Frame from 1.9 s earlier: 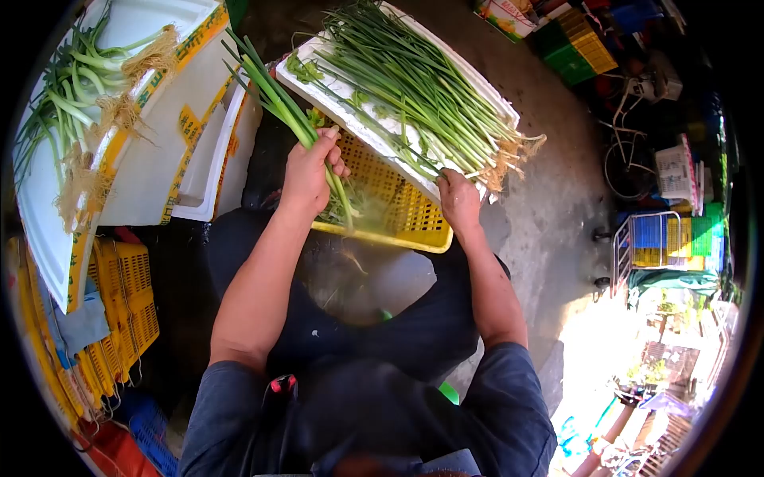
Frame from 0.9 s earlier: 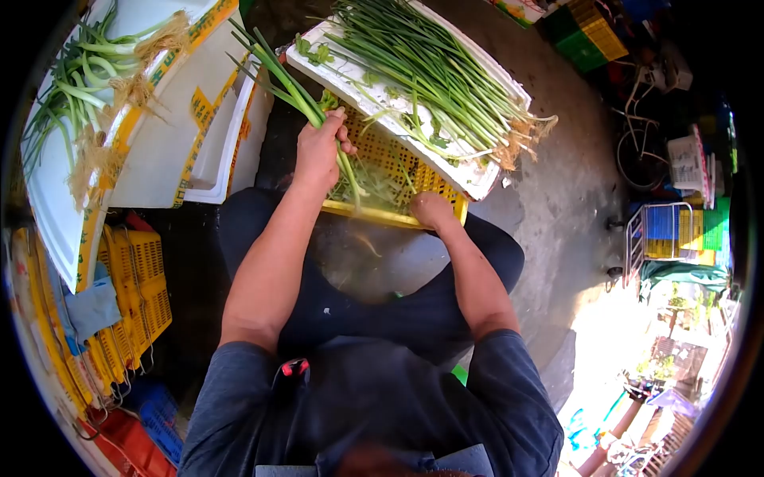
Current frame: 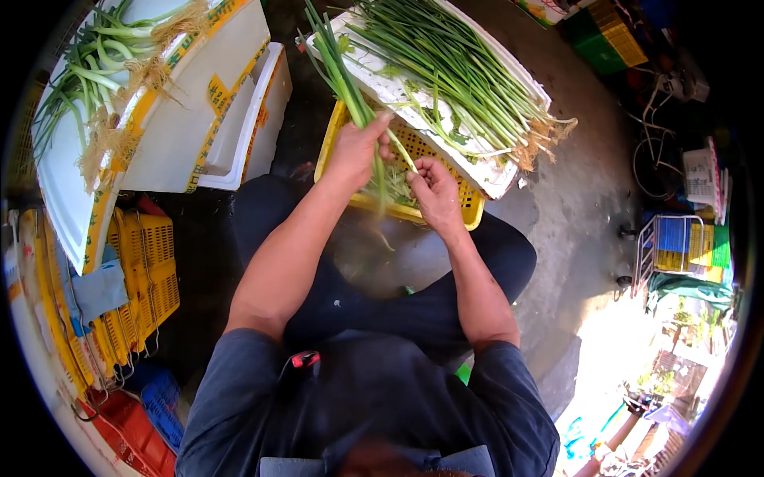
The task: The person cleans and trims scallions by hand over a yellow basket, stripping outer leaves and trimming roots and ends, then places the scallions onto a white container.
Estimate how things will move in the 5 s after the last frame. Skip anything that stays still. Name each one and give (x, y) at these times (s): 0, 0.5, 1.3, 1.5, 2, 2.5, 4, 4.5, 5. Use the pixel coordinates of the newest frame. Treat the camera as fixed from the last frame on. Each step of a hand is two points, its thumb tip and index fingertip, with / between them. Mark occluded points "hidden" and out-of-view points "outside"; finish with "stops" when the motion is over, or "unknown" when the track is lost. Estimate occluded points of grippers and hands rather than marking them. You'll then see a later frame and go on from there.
bunch of scallions: (357, 110) (365, 110) (354, 111) (353, 108) (353, 110) (353, 108) (344, 108) (329, 107) (342, 107)
left hand: (387, 115)/(390, 121) (394, 117)/(392, 127) (388, 113)/(374, 123) (388, 113)/(373, 123) (386, 113)/(373, 123) (388, 114)/(375, 123) (378, 107)/(365, 121) (359, 98)/(350, 114) (374, 106)/(364, 119)
right hand: (409, 175)/(410, 167) (395, 155)/(394, 167) (403, 169)/(402, 169) (406, 168)/(407, 169) (415, 166)/(417, 168) (401, 168)/(408, 167) (417, 168)/(415, 172) (487, 173)/(481, 175) (419, 169)/(416, 165)

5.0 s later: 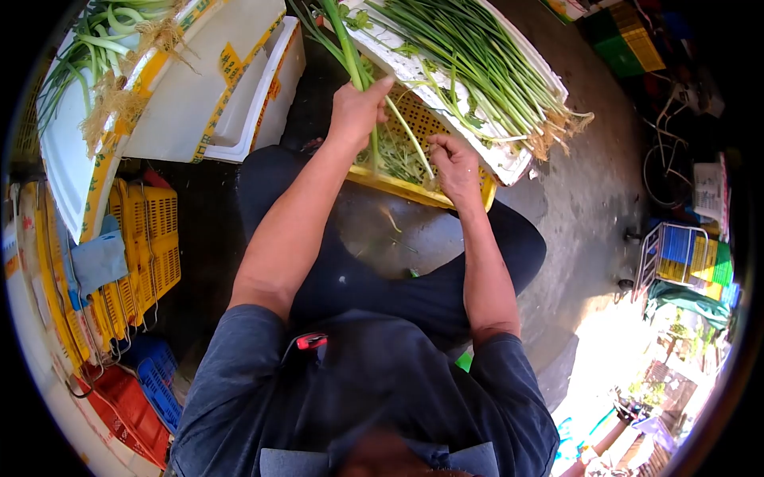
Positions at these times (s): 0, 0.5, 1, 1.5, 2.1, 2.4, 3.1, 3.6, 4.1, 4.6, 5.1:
bunch of scallions: (359, 79) (365, 80) (370, 81) (371, 81) (386, 89) (367, 82) (351, 76) (356, 77) (346, 73) (348, 74) (377, 92)
wilted yellow-green scallion: (468, 125) (468, 125) (468, 125) (468, 125) (468, 125) (468, 125) (468, 125) (468, 125) (466, 114) (439, 134) (428, 142)
left hand: (392, 80)/(381, 92) (398, 82)/(386, 95) (403, 84)/(389, 96) (404, 83)/(397, 95) (414, 100)/(407, 106) (397, 87)/(397, 92) (378, 73)/(381, 68) (384, 79)/(391, 75) (371, 70)/(376, 70) (378, 69)/(375, 75) (404, 97)/(396, 107)
right hand: (434, 147)/(431, 144) (418, 143)/(416, 147) (422, 142)/(416, 148) (424, 141)/(418, 147) (430, 139)/(420, 143) (447, 140)/(433, 137) (478, 136)/(475, 131) (435, 167)/(435, 167) (472, 125)/(474, 123) (439, 142)/(443, 136) (416, 142)/(424, 129)

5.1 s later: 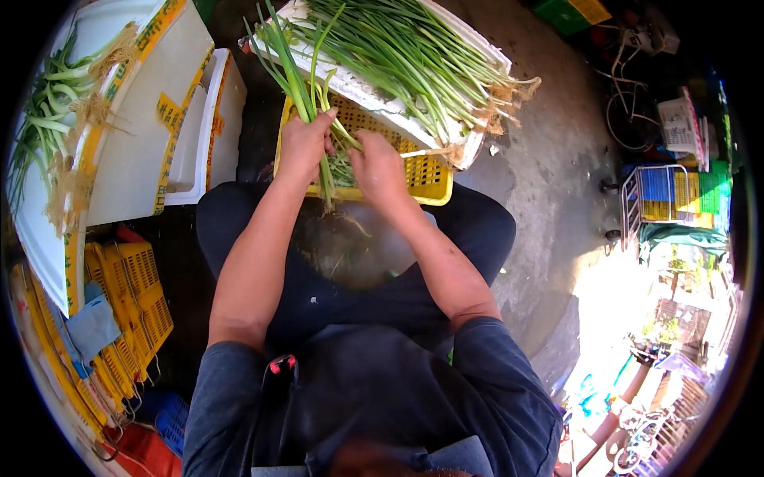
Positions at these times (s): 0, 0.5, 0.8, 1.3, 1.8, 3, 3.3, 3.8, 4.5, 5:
bunch of scallions: (306, 110) (314, 117) (269, 102) (273, 101) (293, 101) (330, 104) (314, 106) (291, 100) (294, 102) (285, 106)
thick scallion: hidden hidden hidden (412, 101) (367, 91) (358, 99) (339, 105) (319, 113) (325, 114) (318, 117)
scallion outer leaf: hidden hidden hidden hidden hidden (383, 59) (418, 86) (475, 152) hidden hidden
left hand: (333, 108)/(327, 119) (339, 124)/(336, 129) (297, 95)/(295, 102) (301, 92)/(298, 99) (321, 96)/(319, 103) (359, 121)/(361, 124) (343, 111)/(347, 114) (319, 100)/(319, 102) (328, 102)/(316, 106) (311, 99)/(309, 101)
right hand: (354, 150)/(359, 135) (406, 163)/(407, 148) (410, 151)/(412, 143) (428, 119)/(434, 115) (394, 123)/(398, 118) (368, 98)/(363, 109) (375, 114)/(370, 120) (442, 165)/(432, 164) (344, 142)/(347, 139) (390, 157)/(385, 162)

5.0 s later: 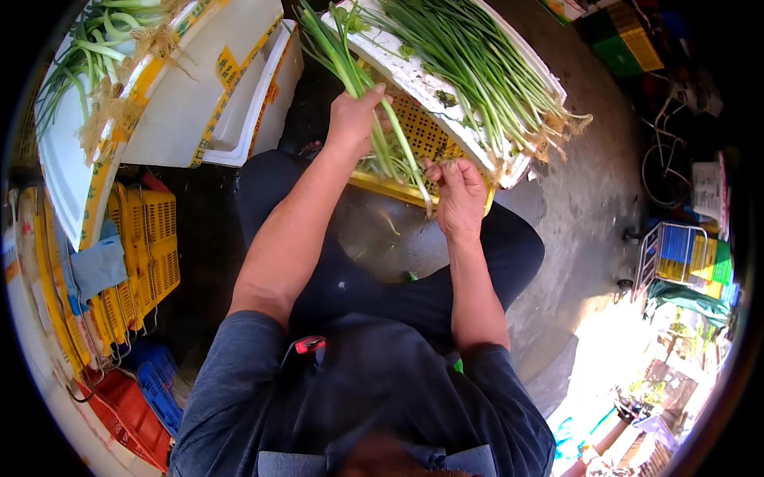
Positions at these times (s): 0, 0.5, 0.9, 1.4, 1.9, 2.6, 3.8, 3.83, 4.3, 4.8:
bunch of scallions: (355, 88) (357, 87) (364, 91) (371, 93) (380, 93) (383, 93) (365, 90) (361, 88) (349, 84) (354, 86)
thick scallion: (387, 107) (389, 105) (395, 111) (402, 113) (405, 112) (407, 109) (396, 113) (392, 110) (383, 101) (384, 101)
left hand: (382, 88)/(379, 90) (384, 87)/(383, 89) (392, 94)/(389, 95) (401, 97)/(396, 97) (407, 99)/(411, 95) (410, 102)/(413, 99) (390, 92)/(392, 91) (385, 90)/(388, 88) (376, 82)/(373, 82) (384, 86)/(378, 87)
right hand: (450, 162)/(443, 165) (491, 180)/(485, 171) (414, 140)/(412, 142) (420, 137)/(415, 143) (418, 136)/(409, 143) (415, 142)/(412, 143) (468, 138)/(459, 143) (473, 139)/(465, 144) (487, 137)/(483, 136) (415, 139)/(421, 140)

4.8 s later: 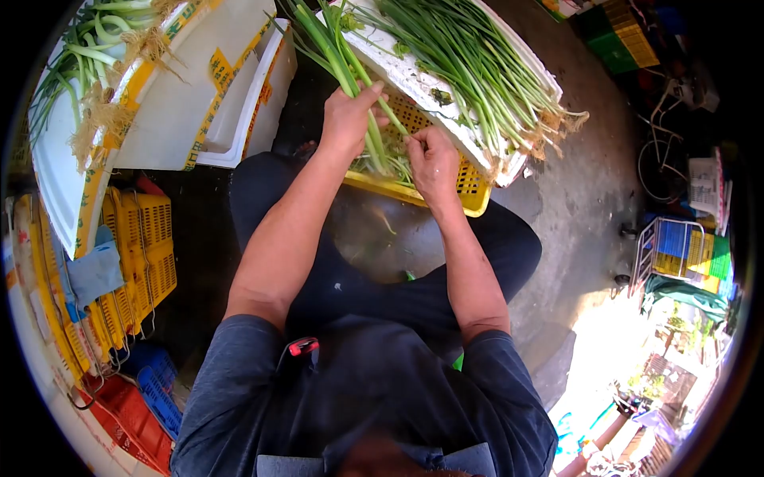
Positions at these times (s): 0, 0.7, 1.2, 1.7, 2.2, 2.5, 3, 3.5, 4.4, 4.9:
bunch of scallions: (349, 86) (333, 81) (358, 88) (358, 88) (352, 79) (376, 82) (412, 99) (412, 101) (363, 79) (351, 80)
thick scallion: (378, 100) (368, 93) (387, 101) (390, 103) (379, 82) (405, 77) (453, 112) (440, 122) (377, 86) hidden
left hand: (379, 86)/(373, 87) (357, 79)/(358, 73) (387, 89)/(387, 80) (389, 88)/(390, 82) (383, 82)/(380, 79) (407, 97)/(405, 96) (429, 128)/(423, 131) (425, 129)/(422, 136) (391, 80)/(389, 87) (384, 80)/(373, 84)
right hand: (410, 139)/(416, 139) (466, 151)/(460, 156) (419, 143)/(418, 142) (450, 138)/(441, 142) (450, 158)/(446, 162) (451, 145)/(450, 139) (556, 95)/(547, 64) (549, 150)/(550, 130) (452, 144)/(455, 131) (493, 119)/(498, 115)

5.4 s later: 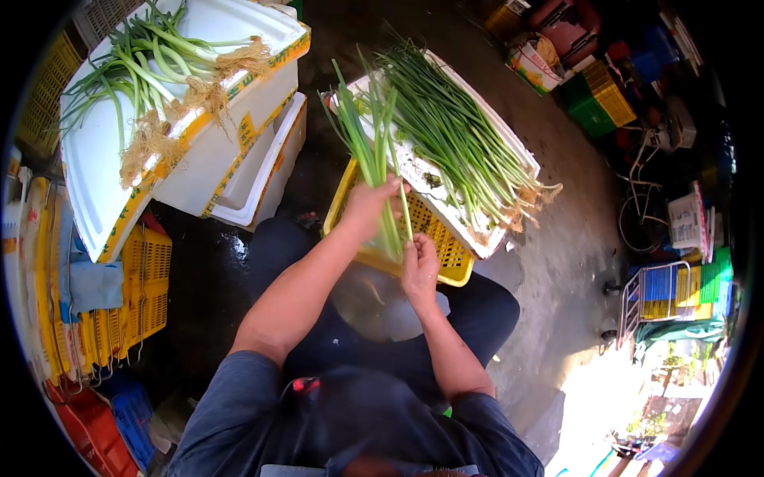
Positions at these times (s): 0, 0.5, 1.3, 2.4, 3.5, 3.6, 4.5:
bunch of scallions: (372, 173) (385, 176) (410, 195) stops
long scallion: (395, 169) (416, 163) (464, 197) (439, 202) stops
scallion leaf tip: hidden hidden (586, 141) (501, 224) (468, 220) stops
left hand: (397, 180)/(395, 179) (408, 189)/(408, 190) (423, 216)/(424, 221) stops
right hand: (409, 242)/(410, 238) (427, 239)/(428, 236) (551, 166)/(548, 145) (506, 172)/(503, 176) (495, 188)/(481, 185) (496, 188)/(484, 184) (486, 194)/(485, 186)

